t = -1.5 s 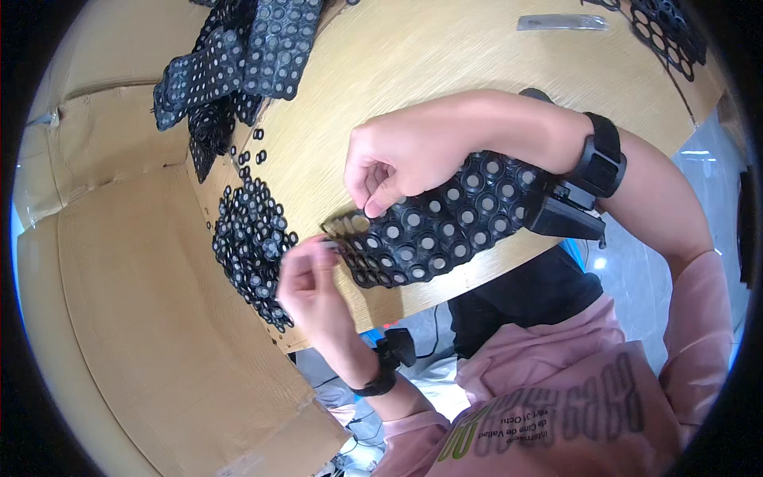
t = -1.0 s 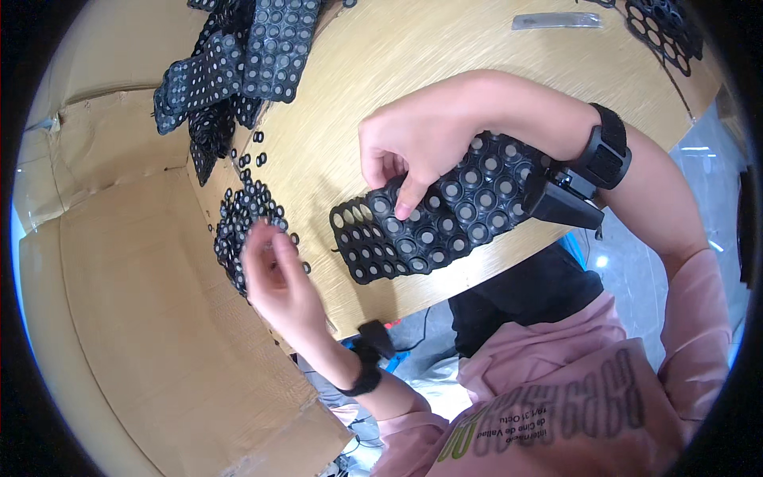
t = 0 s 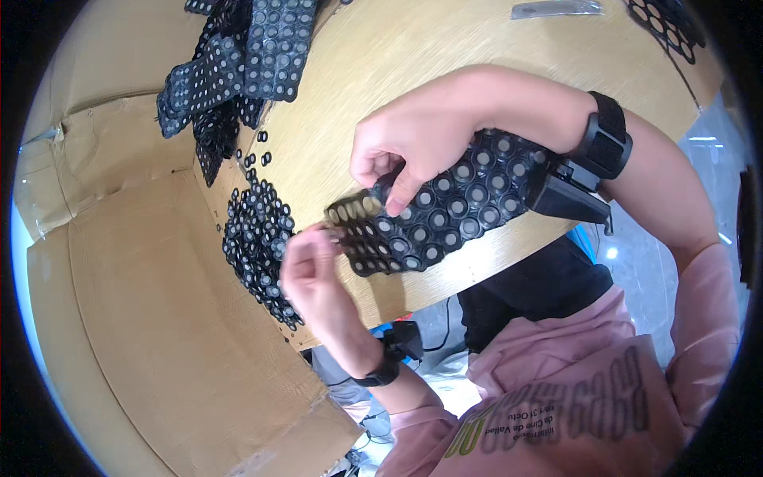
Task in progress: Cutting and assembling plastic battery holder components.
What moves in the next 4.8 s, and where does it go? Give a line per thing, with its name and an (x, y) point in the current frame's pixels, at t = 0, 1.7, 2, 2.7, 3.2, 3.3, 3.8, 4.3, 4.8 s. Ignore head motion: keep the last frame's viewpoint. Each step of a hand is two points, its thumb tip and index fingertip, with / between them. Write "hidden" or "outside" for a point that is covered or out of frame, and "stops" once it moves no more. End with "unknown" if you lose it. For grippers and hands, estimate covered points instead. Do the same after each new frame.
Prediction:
black perforated rubber sheet: (432, 212) (434, 203) (431, 205) (429, 221) (431, 208) (426, 208) (421, 210) (418, 223) (426, 225)
left hand: (310, 234)/(314, 229) (252, 242)/(247, 232) (288, 230)/(273, 218) (380, 211)/(381, 195) (247, 248)/(230, 238) (258, 255)/(236, 244) (320, 287)/(310, 281) (375, 228)/(356, 212) (367, 224)/(369, 208)
right hand: (398, 221)/(400, 198) (409, 195)/(404, 179) (420, 192)/(421, 172) (405, 217)/(404, 201) (428, 188)/(421, 172) (437, 184)/(430, 173) (415, 188)/(406, 182) (390, 212)/(384, 200) (400, 226)/(387, 216)

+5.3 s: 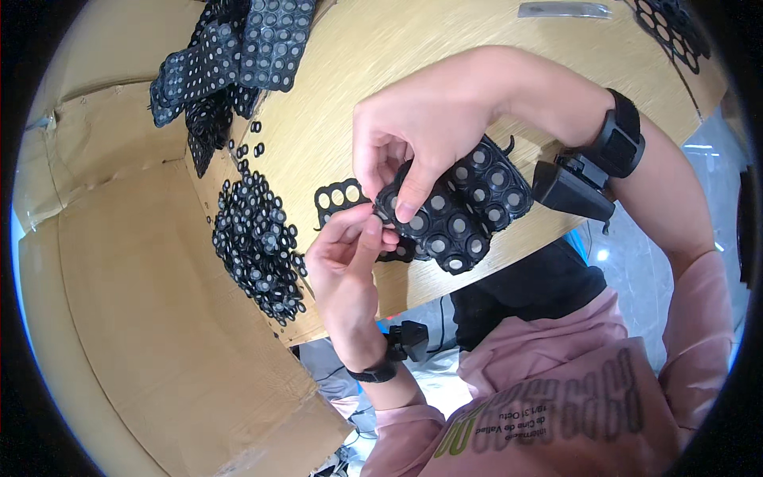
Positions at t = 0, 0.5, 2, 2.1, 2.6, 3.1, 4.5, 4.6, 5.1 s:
black perforated rubber sheet: (427, 218) (425, 204) (416, 228) (415, 228) (416, 203) (410, 214) (420, 232) (422, 231) (420, 219)
small black ring piece: (383, 210) (247, 228) hidden hidden hidden hidden hidden hidden hidden
left hand: (372, 221)/(373, 205) (245, 236)/(241, 226) (372, 218)/(370, 208) (368, 217)/(366, 207) (253, 236)/(243, 226) (366, 219)/(351, 200) (376, 228)/(373, 217) (376, 229)/(374, 219) (380, 220)/(378, 194)
right hand: (410, 221)/(397, 211) (424, 179)/(416, 165) (399, 224)/(387, 218) (400, 221)/(386, 215) (396, 172)/(400, 161) (379, 202)/(399, 182) (403, 229)/(396, 223) (402, 230)/(395, 223) (412, 216)/(400, 205)

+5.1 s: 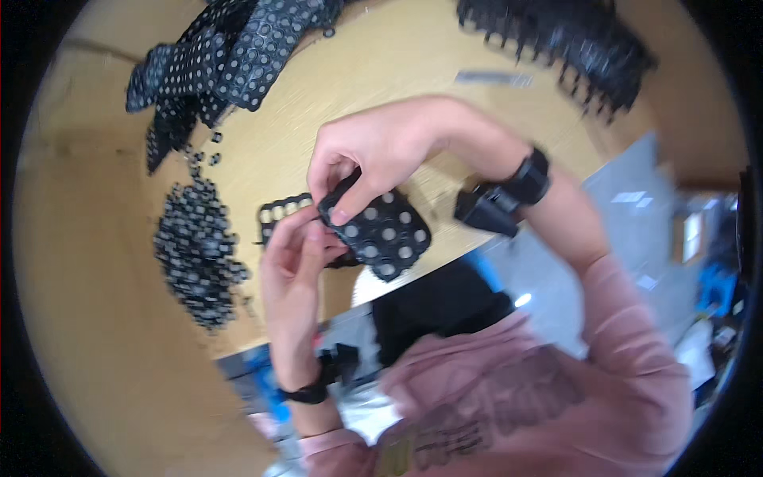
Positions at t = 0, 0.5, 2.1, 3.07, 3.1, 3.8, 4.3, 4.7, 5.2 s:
black perforated rubber sheet: (355, 231) (327, 246) (333, 251) (389, 214) (388, 215) (401, 234) (354, 243) (362, 243) (380, 248)
small black ring piece: hidden hidden hidden hidden hidden hidden hidden (392, 260) (361, 236)
left hand: (322, 228)/(323, 209) (365, 278)/(350, 253) (370, 285)/(361, 264) (251, 287)/(247, 281) (250, 287)/(246, 282) (282, 244)/(279, 235) (392, 269)/(379, 253) (391, 273)/(387, 260) (350, 239)/(357, 231)
right hand: (351, 225)/(341, 218) (390, 267)/(374, 245) (394, 281)/(379, 267) (465, 191)/(458, 181) (465, 192)/(459, 183) (457, 196)/(443, 192) (408, 257)/(403, 245) (411, 268)/(399, 251) (413, 230)/(407, 215)

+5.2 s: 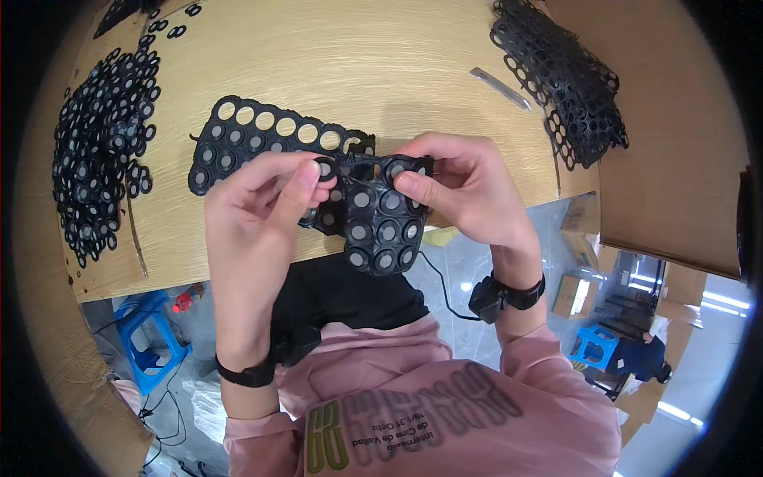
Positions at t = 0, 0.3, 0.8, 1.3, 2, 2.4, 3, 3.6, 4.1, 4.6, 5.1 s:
black perforated rubber sheet: (343, 191) (335, 192) (343, 184) (354, 182) (333, 162) (334, 168) (376, 153) (358, 158) (358, 157) (357, 186) (363, 196)
metal blade with taped handle: (501, 88) (501, 88) (501, 88) (501, 88) (501, 88) (501, 88) (501, 88) (504, 95) (375, 102) (307, 137) (311, 183)
small black ring piece: (324, 169) (301, 163) (139, 114) hidden hidden hidden hidden hidden hidden hidden hidden
left hand: (313, 168)/(319, 164) (292, 160)/(298, 159) (135, 126)/(129, 115) (323, 181)/(323, 142) (380, 227)/(375, 185) (371, 219)/(380, 197) (126, 117)/(122, 100) (263, 171)/(226, 136) (258, 130)/(247, 132) (241, 156)/(238, 163) (228, 162)/(221, 166)
right hand: (394, 181)/(385, 164) (396, 180)/(398, 179) (435, 187)/(427, 175) (405, 207)/(394, 176) (391, 228)/(380, 194) (398, 233)/(386, 206) (513, 144)/(509, 125) (494, 91)/(500, 77) (364, 81)/(339, 77) (268, 116)/(263, 133) (277, 168)/(292, 181)

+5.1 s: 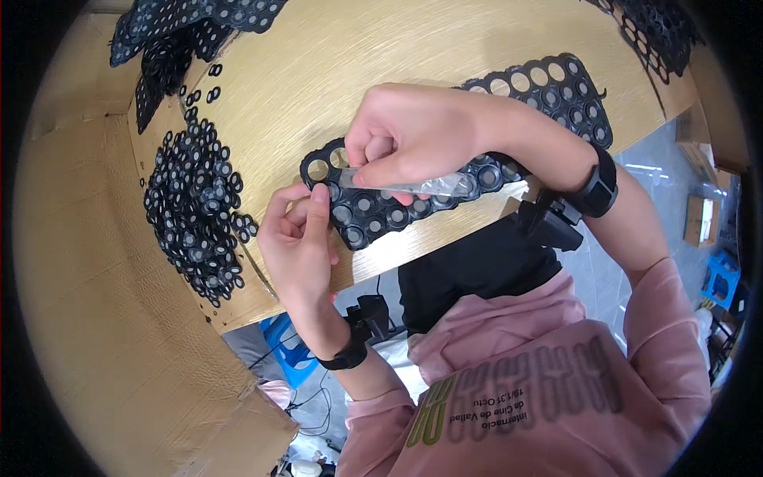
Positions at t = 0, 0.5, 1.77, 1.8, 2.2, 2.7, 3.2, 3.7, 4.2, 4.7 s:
black perforated rubber sheet: (465, 173) (465, 172) (473, 162) (473, 162) (474, 160) (476, 162) (475, 153) (468, 151) (476, 158) (472, 155)
metal blade with taped handle: (405, 182) (405, 186) (428, 172) (428, 172) (423, 173) (422, 177) (448, 160) (452, 150) (458, 158) (453, 159)
left hand: (320, 186)/(316, 190) (318, 186)/(314, 191) (343, 185)/(334, 177) (344, 185)/(336, 177) (341, 185)/(333, 169) (346, 178)/(334, 166) (345, 180)/(338, 162) (360, 174)/(358, 166) (364, 174)/(352, 166) (355, 174)/(340, 161)
right hand: (366, 181)/(386, 187) (368, 181)/(397, 184) (391, 175)/(410, 180) (391, 174)/(410, 180) (387, 175)/(407, 182) (383, 170)/(407, 176) (399, 164)/(413, 168) (414, 153)/(425, 161) (423, 158)/(432, 167) (411, 158)/(425, 165)

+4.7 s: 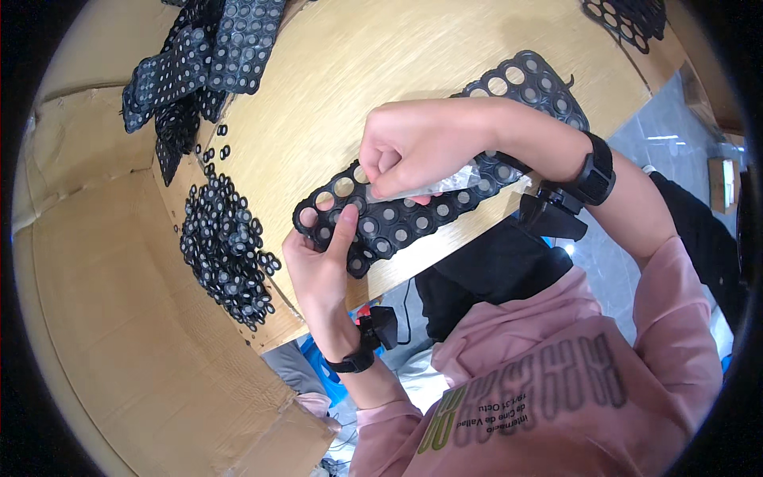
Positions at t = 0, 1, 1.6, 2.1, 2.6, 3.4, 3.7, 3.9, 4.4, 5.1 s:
metal blade with taped handle: (424, 187) (423, 186) (424, 190) (442, 175) (444, 175) (442, 180) (443, 187) (440, 183) (463, 165) (466, 169)
left hand: (349, 210)/(335, 201) (351, 206)/(338, 202) (349, 204)/(336, 203) (370, 205)/(357, 201) (378, 195)/(360, 193) (369, 194)/(354, 191) (373, 189)/(357, 186) (361, 192)/(348, 191) (344, 198)/(338, 169) (390, 187)/(380, 188)
right hand: (388, 193)/(403, 195) (398, 190)/(405, 198) (384, 191)/(403, 191) (411, 178)/(425, 189) (416, 175)/(425, 183) (415, 180)/(428, 185) (415, 180)/(428, 185) (402, 177)/(425, 178) (425, 165)/(437, 171) (435, 167)/(446, 175)

